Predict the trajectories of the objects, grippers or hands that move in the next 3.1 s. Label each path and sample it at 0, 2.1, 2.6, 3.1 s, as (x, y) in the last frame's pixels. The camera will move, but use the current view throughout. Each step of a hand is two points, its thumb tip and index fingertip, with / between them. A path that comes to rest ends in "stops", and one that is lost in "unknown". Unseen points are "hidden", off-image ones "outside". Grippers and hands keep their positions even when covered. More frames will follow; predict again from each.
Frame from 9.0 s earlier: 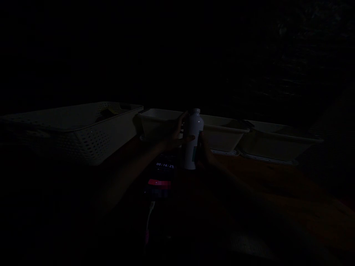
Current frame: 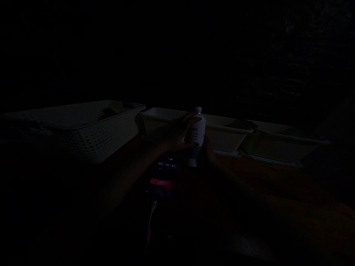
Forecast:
left hand: (198, 146)/(203, 120) (198, 147)/(203, 118) (198, 149)/(205, 120) (195, 154)/(206, 120)

